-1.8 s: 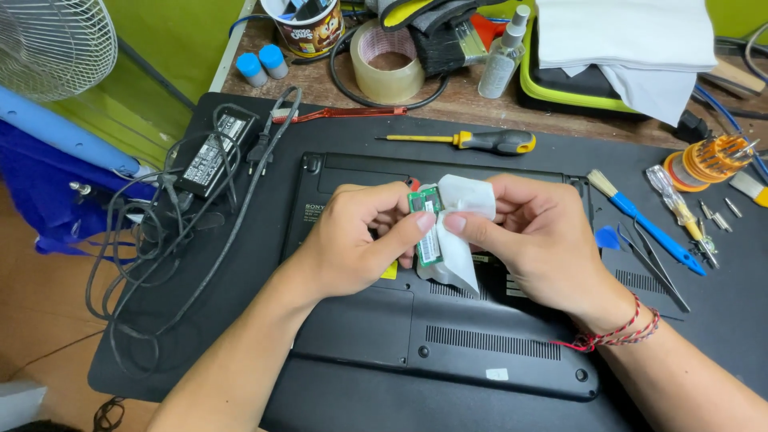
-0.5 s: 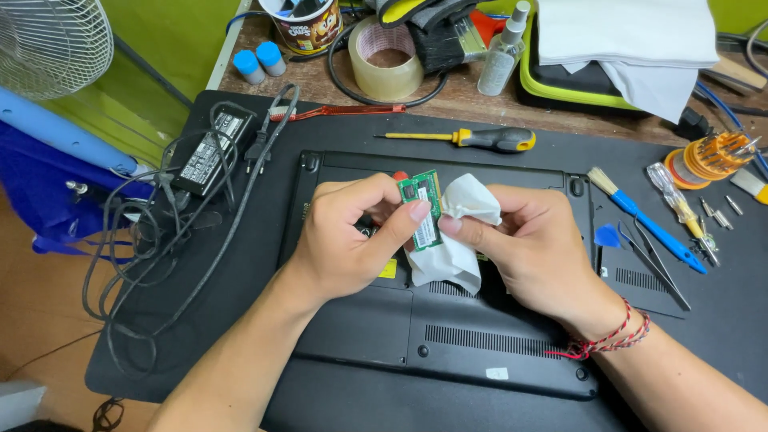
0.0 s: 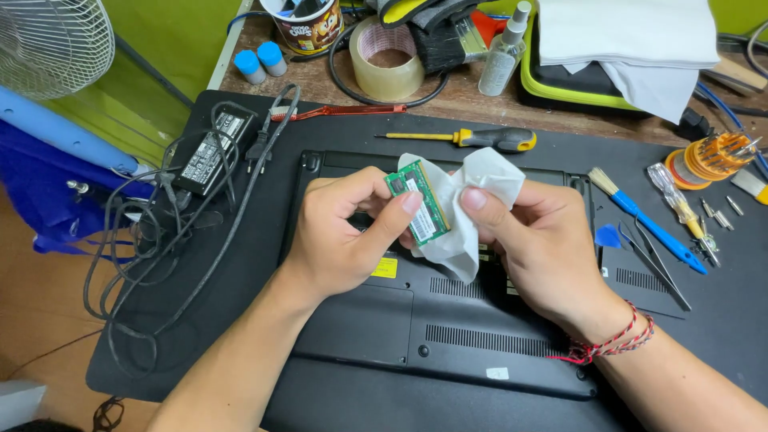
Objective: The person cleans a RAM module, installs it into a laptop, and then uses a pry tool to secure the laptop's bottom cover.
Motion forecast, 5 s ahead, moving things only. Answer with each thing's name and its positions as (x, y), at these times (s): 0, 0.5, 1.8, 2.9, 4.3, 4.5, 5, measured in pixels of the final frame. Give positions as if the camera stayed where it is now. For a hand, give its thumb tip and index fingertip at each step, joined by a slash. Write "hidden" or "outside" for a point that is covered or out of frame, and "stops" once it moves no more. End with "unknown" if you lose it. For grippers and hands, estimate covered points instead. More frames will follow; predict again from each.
green RAM module: (418, 203) (400, 186) (417, 204) (424, 211) (411, 190) (397, 177) (364, 150)
crumpled white tissue: (462, 210) (464, 207) (459, 244) (480, 205) (450, 235) (455, 228) (465, 205)
left hand: (416, 198)/(389, 229) (397, 184)/(377, 215) (417, 197)/(390, 230) (422, 208)/(395, 237) (410, 186)/(389, 217) (391, 170)/(379, 205) (355, 142)/(352, 176)
right hand: (467, 201)/(464, 217) (469, 197)/(464, 199) (445, 229)/(458, 225) (475, 191)/(482, 192) (441, 230)/(447, 220) (450, 219)/(452, 213) (485, 211)/(449, 187)

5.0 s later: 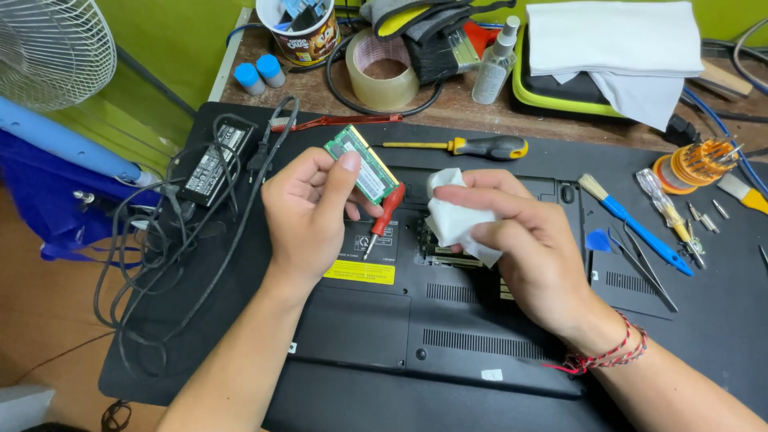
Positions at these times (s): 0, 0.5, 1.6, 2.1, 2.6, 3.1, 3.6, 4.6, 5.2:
green RAM module: (362, 166) (370, 169) (440, 310) (481, 264) (476, 267) (600, 207) (617, 188) (482, 241) (471, 216)
crumpled white tissue: (458, 217) (450, 106) (455, 114) stops
left hand: (354, 159)/(352, 190) (366, 164)/(367, 191) (449, 309)/(422, 310) (452, 306)/(459, 243) (450, 285)/(458, 254) (407, 202)/(406, 211) (403, 193)/(410, 204) (423, 209)/(429, 202) (423, 229)/(429, 221)
right hand: (478, 221)/(444, 199) (471, 128)/(466, 125) (464, 308)/(454, 303) (518, 273)/(514, 261) (525, 270)/(499, 251) (629, 227)/(624, 209) (630, 217)/(635, 204) (519, 248)/(510, 235) (503, 221)/(496, 209)

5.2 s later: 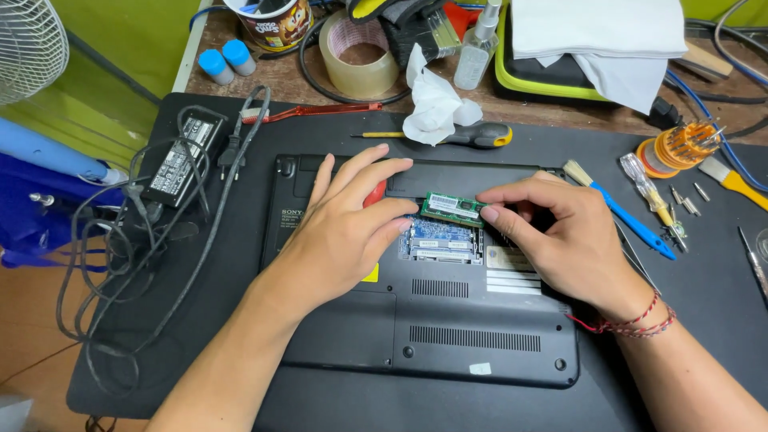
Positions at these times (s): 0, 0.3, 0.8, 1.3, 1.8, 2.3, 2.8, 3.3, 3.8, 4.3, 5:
green RAM module: (454, 210) (444, 219) (443, 225) (441, 224) (441, 223) (441, 225) (443, 224) (420, 263) (428, 286) (453, 218) (447, 219)
left hand: (404, 226)/(410, 216) (397, 221)/(410, 210) (401, 229)/(414, 219) (403, 232)/(412, 220) (403, 231)/(412, 220) (404, 233)/(414, 221) (411, 237)/(419, 214) (415, 239)/(421, 249) (430, 261)/(443, 267) (435, 261)/(426, 208) (427, 241)/(426, 207)
right hand: (486, 214)/(479, 202) (474, 224)/(462, 214) (472, 226)/(460, 216) (470, 225)/(469, 221) (472, 222)/(471, 217) (469, 224)/(468, 219) (476, 225)/(475, 218) (449, 287)/(461, 269) (444, 283)/(424, 233) (472, 237)/(473, 187) (463, 241)/(475, 185)

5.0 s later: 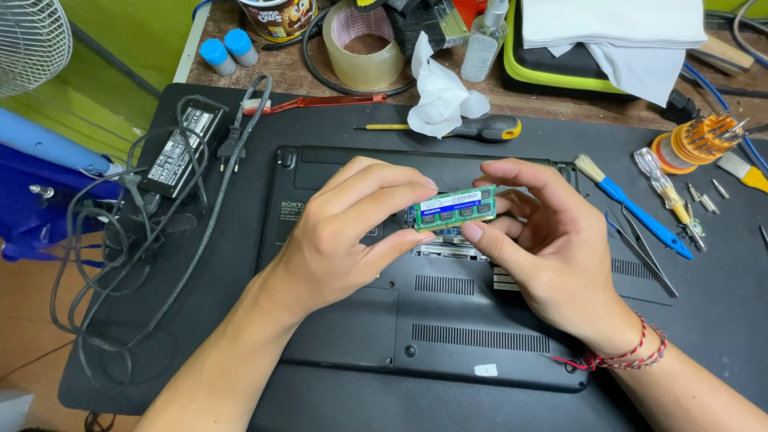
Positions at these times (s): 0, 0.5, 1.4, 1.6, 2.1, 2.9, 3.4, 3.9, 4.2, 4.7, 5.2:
green RAM module: (455, 209) (454, 209) (422, 212) (420, 207) (439, 225) (453, 214) (451, 217) stops
left hand: (433, 231)/(432, 194) (434, 230)/(432, 192) (427, 234)/(411, 166) (430, 220)/(428, 182) (447, 242)/(451, 206) (411, 209)/(418, 203) (412, 220)/(417, 213) (414, 222)/(419, 214) (414, 223)/(419, 212) (416, 226)/(420, 215) (409, 222)/(421, 213)
right hand: (471, 232)/(484, 174) (468, 236)/(480, 183) (454, 247)/(444, 203) (521, 183)/(493, 171) (467, 225)/(453, 201) (489, 206)/(484, 205) (488, 211)/(484, 216) (486, 213)/(479, 211) stops

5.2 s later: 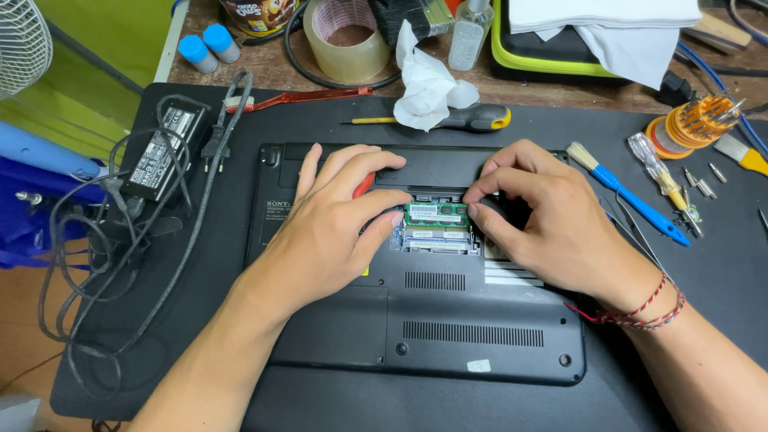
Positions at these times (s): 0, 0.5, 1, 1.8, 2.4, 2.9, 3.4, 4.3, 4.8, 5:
left hand: (394, 218)/(406, 209) (396, 219)/(405, 210) (396, 224)/(407, 214) (392, 221)/(408, 208) (389, 220)/(406, 211) (395, 218)/(403, 212) (398, 220)/(406, 208) (401, 204)/(399, 217) stops

